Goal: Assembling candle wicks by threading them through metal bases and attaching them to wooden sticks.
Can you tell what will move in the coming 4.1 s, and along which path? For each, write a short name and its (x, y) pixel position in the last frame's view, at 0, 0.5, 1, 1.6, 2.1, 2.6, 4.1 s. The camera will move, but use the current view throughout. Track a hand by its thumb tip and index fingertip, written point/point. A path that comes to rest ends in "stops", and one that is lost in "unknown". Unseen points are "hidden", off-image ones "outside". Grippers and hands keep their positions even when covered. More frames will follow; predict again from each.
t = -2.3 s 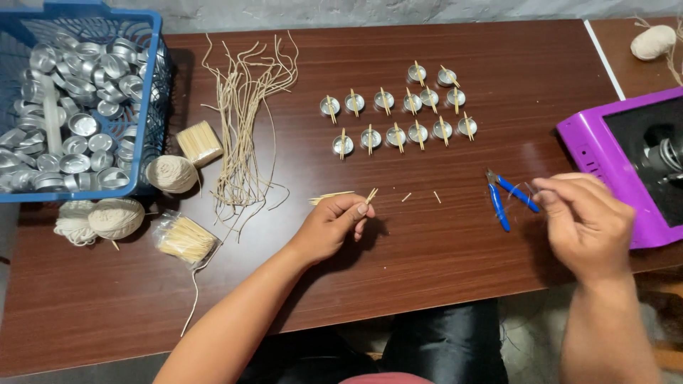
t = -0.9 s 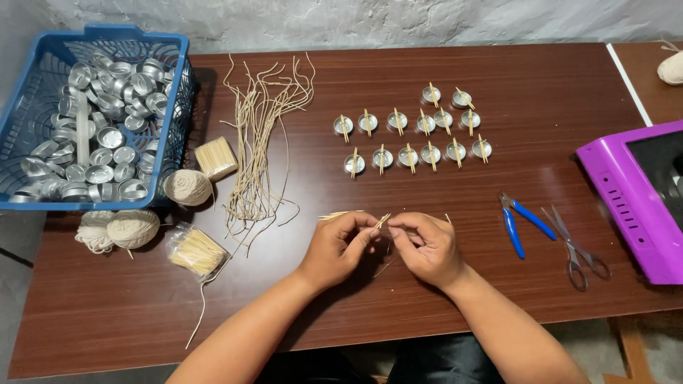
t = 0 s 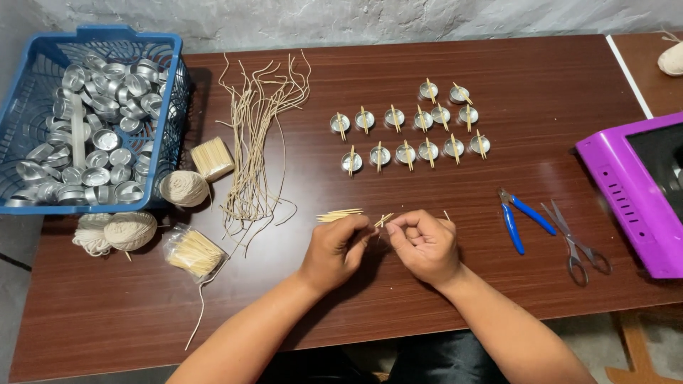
thin wire strand: (380, 236) (382, 236) (391, 230) (384, 264) (386, 256) (387, 255) (393, 266)
left hand: (370, 232)/(375, 230) (372, 233)/(382, 230) (371, 226)/(366, 224) (376, 233)/(374, 228) (377, 233)/(378, 231) (378, 232)/(378, 231) (380, 238)/(385, 249)
right hand: (390, 224)/(393, 226) (390, 226)/(392, 233) (397, 229)/(398, 215) (386, 223)/(380, 214) (382, 224)/(378, 223) (385, 226)/(381, 230) (376, 230)/(373, 233)

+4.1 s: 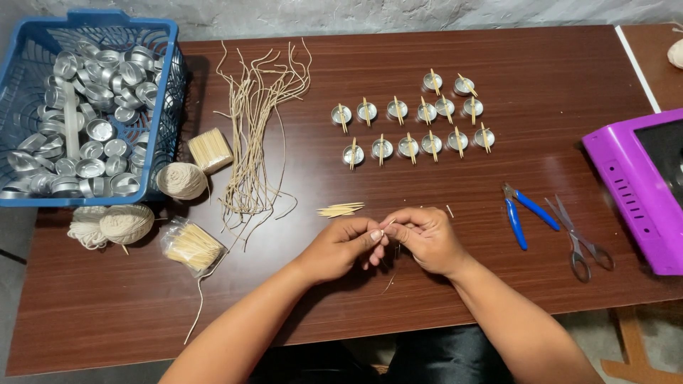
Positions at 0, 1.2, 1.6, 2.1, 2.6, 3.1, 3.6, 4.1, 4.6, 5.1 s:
pair of wooden toothpicks: (382, 229) (372, 216) (376, 219) (381, 224) (381, 227) (382, 229) (381, 228) (376, 221) stops
thin wire strand: (395, 261) (386, 267) (374, 233) hidden hidden hidden (386, 261) (387, 257) (386, 254) (391, 259)
left hand: (382, 233)/(387, 244) (362, 223)/(368, 237) (367, 224)/(371, 239) (375, 230)/(371, 244) (369, 226)/(366, 249) (377, 221)/(375, 249) (374, 228)/(370, 250) (370, 225)/(367, 243) stops
right hand: (378, 225)/(374, 228) (388, 221)/(376, 214) (382, 221)/(384, 228) (383, 225)/(389, 237) (383, 230)/(389, 242) (383, 238)/(372, 220) (383, 235)/(378, 231) (384, 230)/(379, 227) (386, 223)/(380, 217) (387, 228)/(381, 224)

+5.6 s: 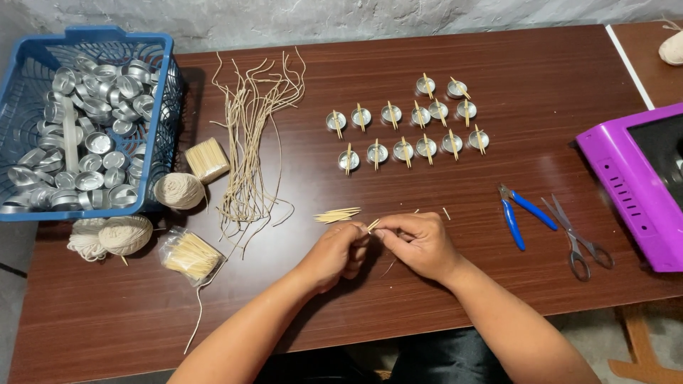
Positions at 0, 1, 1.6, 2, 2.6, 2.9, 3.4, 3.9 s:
pair of wooden toothpicks: (371, 225) (375, 228) (378, 228) (380, 233) (383, 233) (382, 233) (378, 233) (375, 231)
left hand: (368, 230)/(355, 242) (375, 228)/(354, 243) (375, 228)/(367, 247) (376, 234)/(367, 258) (375, 234)/(365, 259) (377, 233)/(363, 261) (368, 238)/(365, 256) (365, 237)/(367, 254)
right hand: (379, 230)/(371, 228) (380, 231)/(378, 231) (381, 235)/(387, 221) (378, 240)/(379, 233) (381, 240)/(379, 234) (380, 240)/(379, 234) (377, 238)/(378, 235) (377, 234)/(369, 231)

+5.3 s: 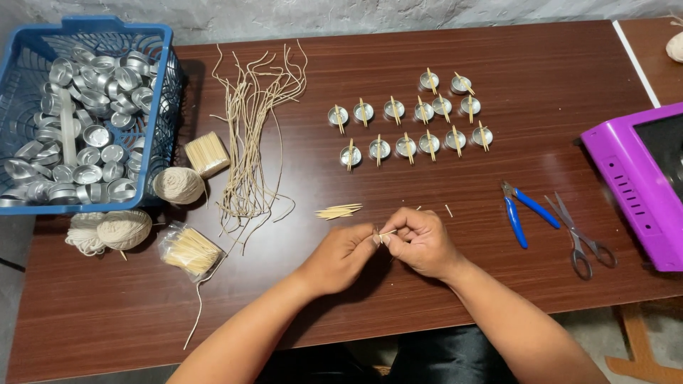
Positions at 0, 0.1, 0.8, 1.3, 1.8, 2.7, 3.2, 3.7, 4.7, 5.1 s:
pair of wooden toothpicks: (385, 234) (385, 234) (381, 228) (372, 219) (374, 225) (377, 243) (373, 227) (379, 250) (377, 250) (369, 226)
thin wire strand: hidden hidden hidden (386, 261) (388, 263) (403, 277) (400, 274) (397, 272) (387, 273) (396, 270)
left hand: (378, 237)/(372, 255) (377, 238)/(371, 255) (374, 225)/(368, 252) (371, 218)/(358, 236) (372, 230)/(356, 239) (376, 246)/(359, 254) (367, 229)/(354, 247) (375, 250)/(352, 263) (369, 250)/(354, 265) (365, 229)/(351, 247)
right hand: (381, 240)/(380, 238) (380, 242)/(380, 239) (380, 235)/(377, 224) (384, 226)/(383, 223) (380, 230)/(383, 230) (384, 239)/(381, 241) (383, 236)/(373, 235) (381, 237)/(381, 241) (377, 240)/(374, 242) (375, 234)/(372, 234)

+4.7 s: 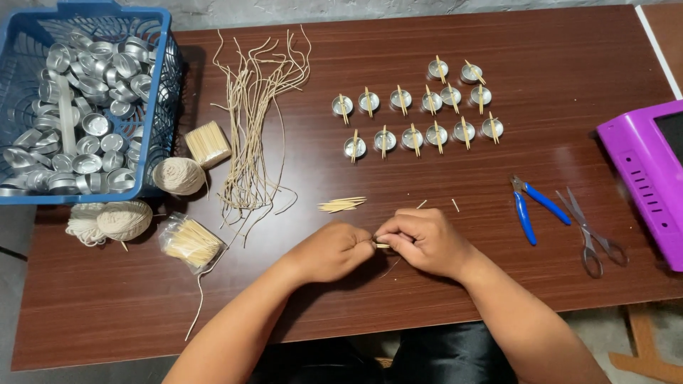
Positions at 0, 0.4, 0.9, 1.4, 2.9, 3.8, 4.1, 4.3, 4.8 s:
pair of wooden toothpicks: (380, 245) (372, 221) (344, 200) (343, 200) (382, 245) (373, 222) (378, 227) (378, 227) (379, 233)
thin wire strand: (390, 269) (400, 266) (415, 262) (419, 247) (420, 290) (423, 245) stops
blue-handled cutters: (529, 204) (529, 204) (529, 204) (529, 204) (529, 204) (529, 204) (522, 205) (523, 208) (456, 263)
left hand: (371, 244)/(356, 260) (368, 224)/(353, 241) (339, 204)/(325, 219) (339, 204)/(323, 217) (377, 246)/(364, 261) (363, 225)/(360, 244) (369, 227)/(348, 246) (369, 228)/(349, 247) (370, 238)/(350, 251)
right hand: (380, 235)/(377, 237) (378, 229)/(374, 229) (396, 212)/(391, 215) (405, 224)/(406, 232) (386, 237)/(383, 243) (434, 207)/(407, 198) (504, 219)/(525, 203) (515, 220)/(528, 209) (480, 254)/(440, 237)

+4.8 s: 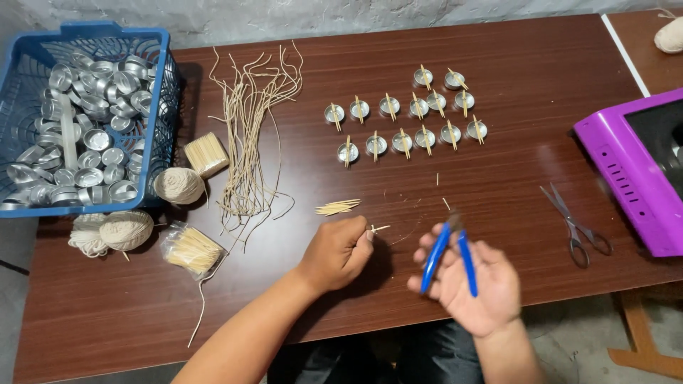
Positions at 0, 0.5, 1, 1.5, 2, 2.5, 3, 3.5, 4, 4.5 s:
pair of wooden toothpicks: (378, 228) (386, 239) (390, 242) (391, 242) (385, 231) (356, 203) (365, 207) (370, 216) (374, 211) (379, 210)
blue-handled cutters: (451, 252) (397, 281) (399, 281) (400, 280) (401, 282) (473, 302) (497, 207) stops
left hand: (369, 234)/(351, 246) (377, 240)/(358, 254) (381, 246)/(363, 256) (382, 245)/(364, 256) (376, 237)/(359, 249) (352, 209)/(349, 231) (364, 216)/(373, 214) (373, 226)/(377, 231) (375, 220)/(379, 222) (378, 219)/(380, 221)
right hand: (474, 244)/(436, 230) (409, 290)/(381, 270) (406, 287)/(378, 272) (408, 286)/(384, 278) (405, 283)/(378, 278) (497, 303)/(456, 295) (491, 220)/(499, 191) (375, 216)/(357, 211) (373, 214)/(374, 215) (380, 211)/(379, 204)

